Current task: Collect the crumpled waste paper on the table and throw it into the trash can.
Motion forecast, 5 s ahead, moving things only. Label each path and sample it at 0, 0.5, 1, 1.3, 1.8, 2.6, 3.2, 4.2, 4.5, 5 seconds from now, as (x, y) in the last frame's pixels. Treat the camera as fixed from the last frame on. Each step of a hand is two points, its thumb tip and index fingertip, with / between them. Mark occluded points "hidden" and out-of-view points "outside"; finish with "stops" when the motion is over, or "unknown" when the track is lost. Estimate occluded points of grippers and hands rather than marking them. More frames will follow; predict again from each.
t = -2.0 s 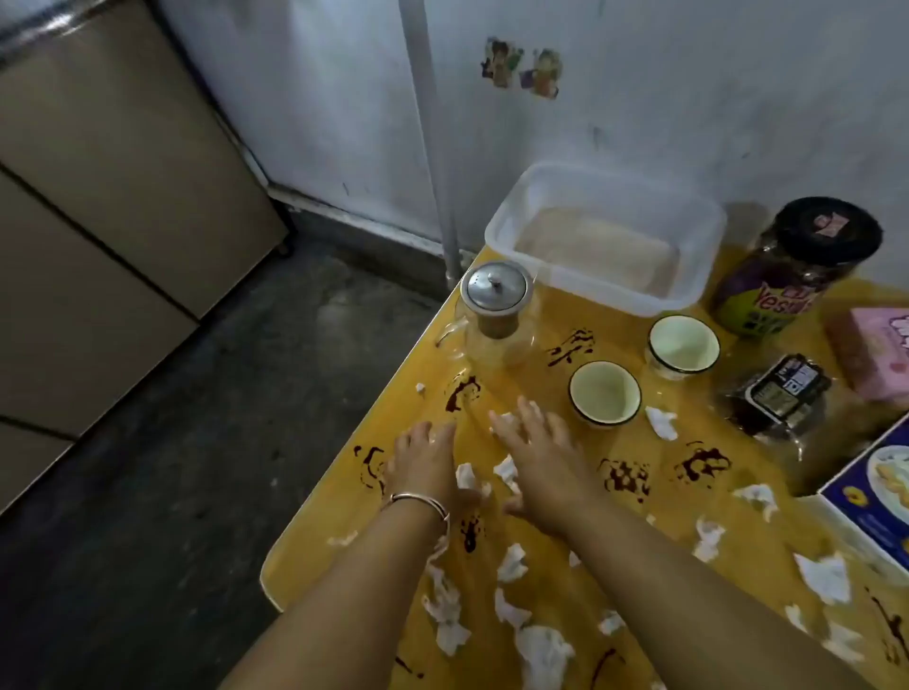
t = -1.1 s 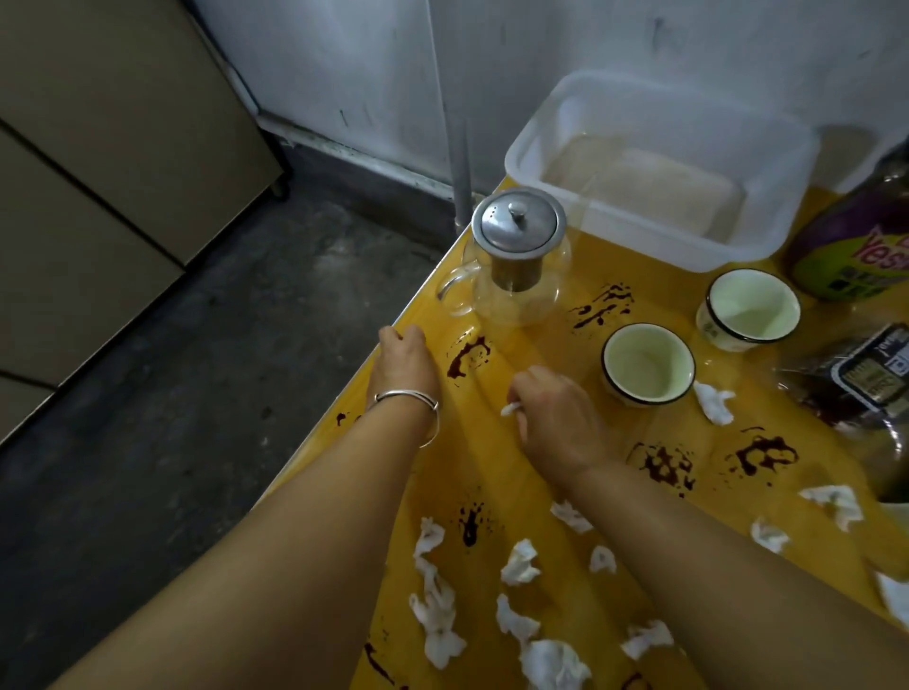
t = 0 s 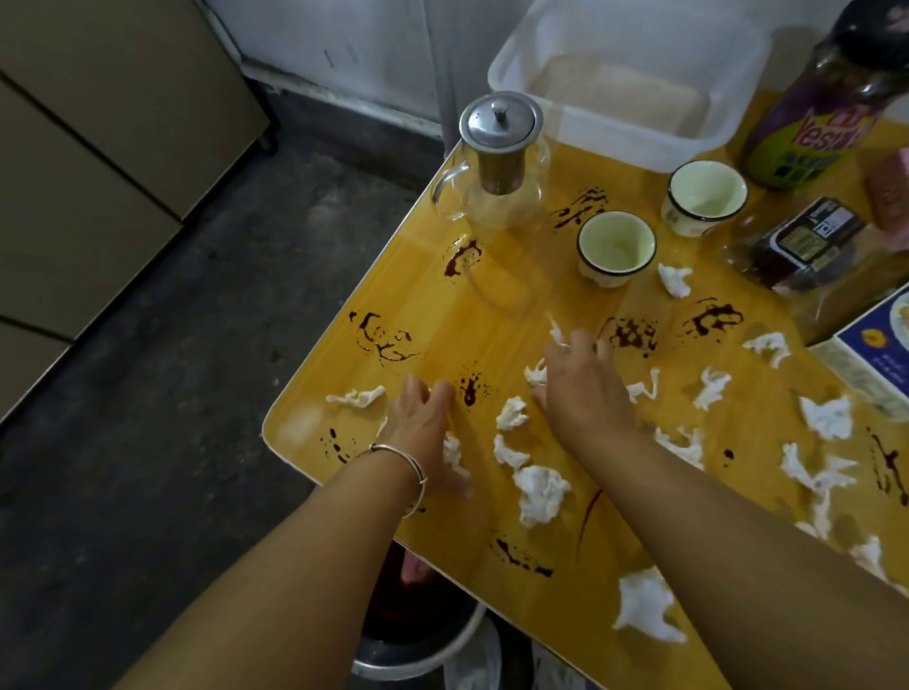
bunch of crumpled white paper: (452, 452) (397, 395) (399, 404) (437, 391) (546, 484) (594, 415) (612, 389) (606, 403) (631, 382) (657, 319)
left hand: (472, 490)/(456, 390) (389, 406)/(389, 376) (389, 418)/(370, 389) (426, 399)/(423, 379) (547, 537)/(577, 459) (625, 427)/(623, 400) (635, 402)/(643, 356) (649, 396)/(646, 382) (654, 367)/(676, 341) (687, 292)/(689, 280)
right hand: (541, 373)/(549, 350) (541, 392)/(505, 383) (498, 425)/(501, 406) (549, 388)/(530, 374) (587, 381)/(644, 359) (713, 398)/(703, 404) (699, 411)/(694, 407) (721, 389)/(699, 383) (668, 413)/(666, 396) (763, 357)/(758, 354)

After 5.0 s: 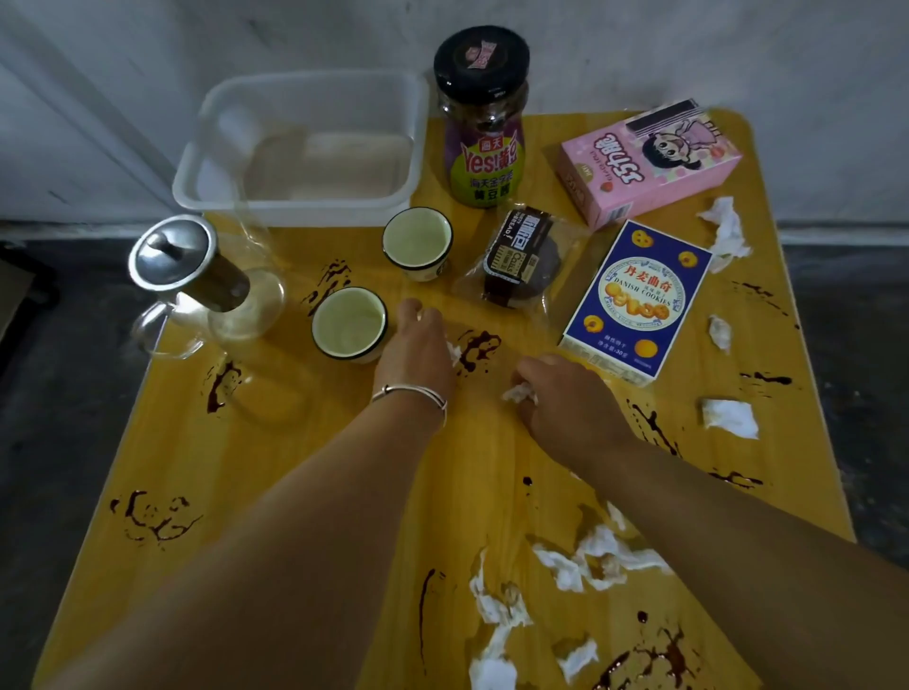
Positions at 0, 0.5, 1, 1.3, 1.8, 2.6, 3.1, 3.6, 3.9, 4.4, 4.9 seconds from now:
bunch of crumpled white paper: (453, 354) (481, 353) (618, 494) (607, 497) (629, 482) outside outside outside outside hidden hidden
bunch of crumpled white paper: (493, 669) (493, 669) (493, 669) (493, 669) (493, 669) (493, 669) (493, 669) (493, 669) (493, 669) (493, 669) (512, 681)
left hand: (434, 341)/(438, 325) (488, 349)/(480, 323) (641, 511)/(601, 416) (602, 485)/(622, 465) (683, 510)/(697, 496) outside outside outside outside (680, 671)/(708, 631) (520, 681)/(540, 587)
right hand: (512, 382)/(512, 378) (580, 394)/(584, 371) (681, 475)/(664, 469) (635, 559)/(653, 488) (697, 530)/(696, 508) outside outside outside outside outside/(762, 637) (781, 651)/(758, 540)

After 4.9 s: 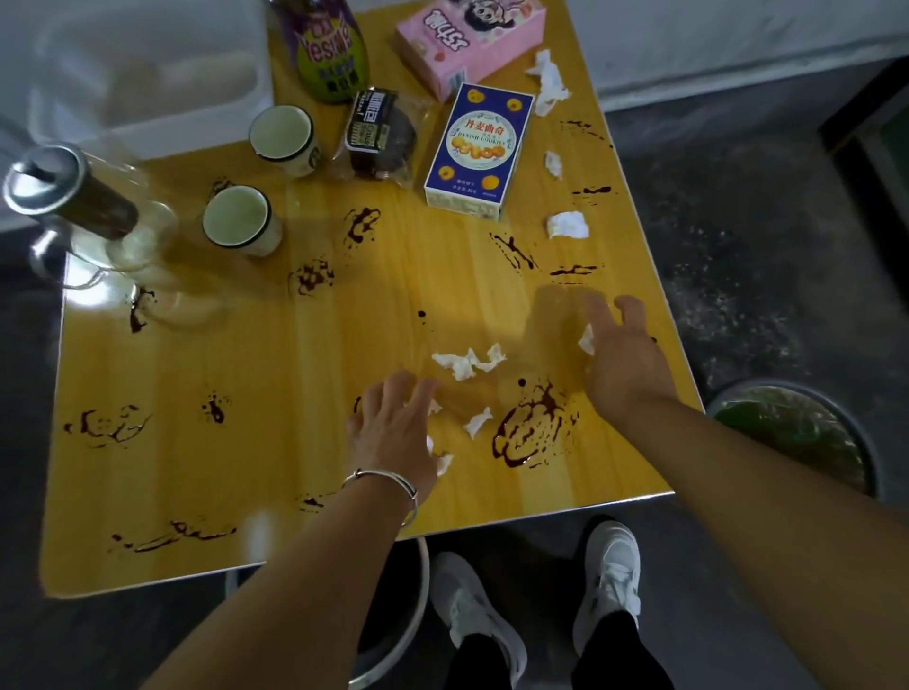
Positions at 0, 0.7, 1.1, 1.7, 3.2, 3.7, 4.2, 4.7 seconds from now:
bunch of crumpled white paper: (432, 450) (473, 393) (461, 372) (556, 210) (553, 124) (681, 222) (849, 442) (812, 473)
left hand: (438, 447)/(439, 378) (496, 416)/(469, 351) (441, 353)/(452, 344) (546, 199)/(553, 197) (548, 128)/(558, 113) (674, 244)/(685, 213) (836, 452)/(843, 434) (839, 418)/(802, 441)
right hand: (610, 366)/(587, 297) (476, 355)/(482, 338) (503, 315)/(497, 320) (569, 213)/(553, 197) (552, 91)/(555, 78) (677, 236)/(680, 225) (850, 417)/(840, 423) (862, 473)/(840, 471)

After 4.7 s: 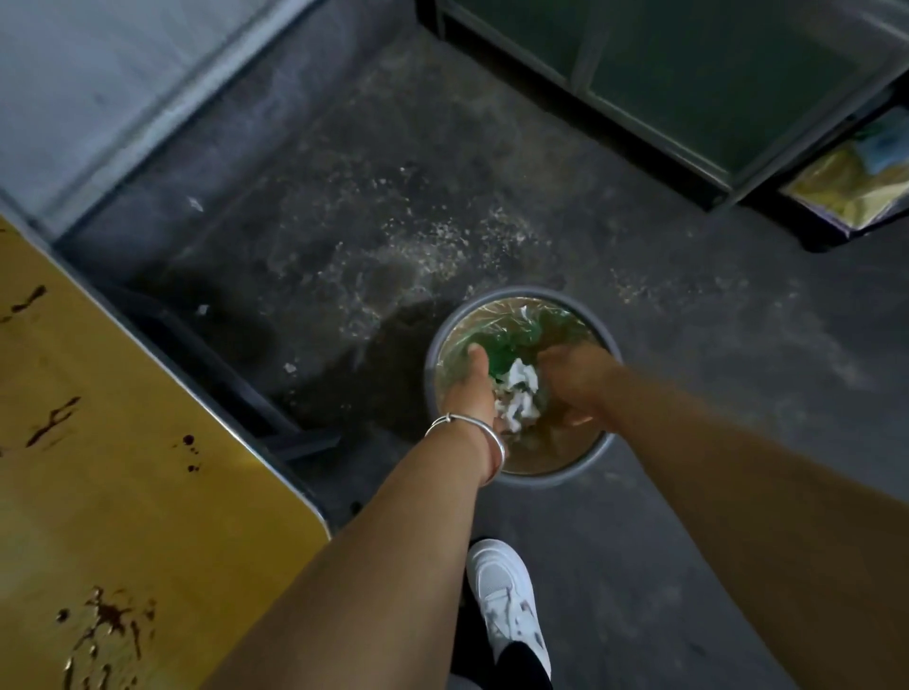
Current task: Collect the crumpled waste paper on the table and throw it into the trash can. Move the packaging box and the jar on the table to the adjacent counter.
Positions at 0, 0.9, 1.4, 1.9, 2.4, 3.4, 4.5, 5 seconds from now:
left hand: (479, 340)/(493, 367) outside outside outside outside outside outside unknown
right hand: (546, 367)/(542, 368) outside outside outside outside outside outside unknown

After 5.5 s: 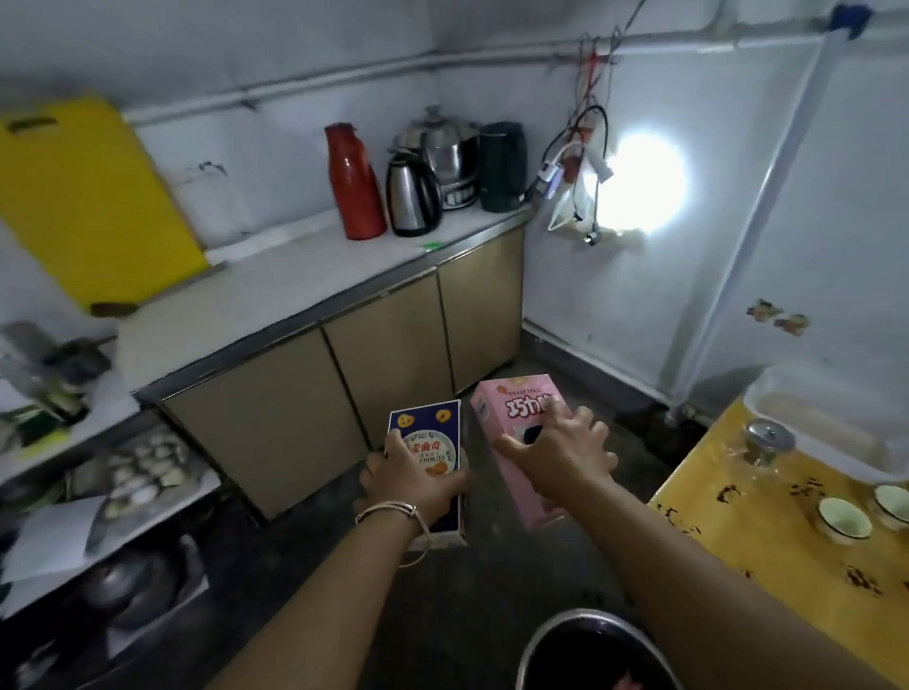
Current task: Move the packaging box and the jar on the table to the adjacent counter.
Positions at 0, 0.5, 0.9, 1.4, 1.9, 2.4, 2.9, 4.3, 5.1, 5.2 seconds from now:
blue cookie box: (428, 462) (343, 315) (315, 255) (296, 234) (299, 228) (328, 226) (325, 220) hidden hidden hidden
pink snack box: (530, 442) (421, 312) (382, 240) (350, 230) (343, 236) (345, 257) stops
left hand: (483, 470)/(403, 427) (384, 311)/(338, 307) (341, 252)/(291, 249) (318, 232)/(275, 231) (318, 223)/(279, 227) (345, 222)/(307, 226) (352, 209)/(334, 201) (754, 301)/(776, 294) outside outside
right hand: (493, 432)/(549, 396) (390, 297)/(440, 283) (353, 230)/(394, 217) (324, 225)/(354, 211) (315, 232)/(341, 222) (356, 227)/(355, 231) (369, 214)/(366, 222) (774, 332)/(795, 336) outside outside

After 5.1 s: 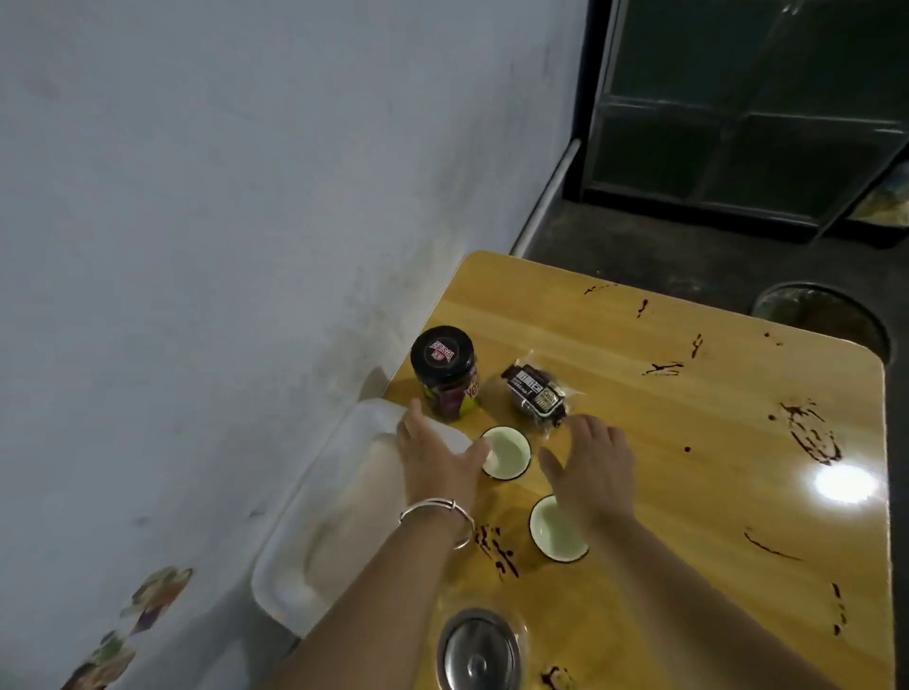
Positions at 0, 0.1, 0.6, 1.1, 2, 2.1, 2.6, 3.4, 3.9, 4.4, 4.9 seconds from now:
sauce jar with black lid: (446, 371) (446, 371) (444, 363) (455, 341) hidden hidden hidden hidden hidden hidden hidden
dark cake in clear wrapper: (537, 393) (537, 393) (524, 383) (532, 335) outside hidden hidden hidden hidden hidden hidden
left hand: (489, 434)/(420, 392) (489, 406)/(417, 374) (484, 372)/(418, 351) (497, 353)/(431, 322) unknown
right hand: (540, 437)/(564, 409) (532, 417)/(557, 390) (510, 391)/(548, 359) (515, 347)/(550, 322) unknown

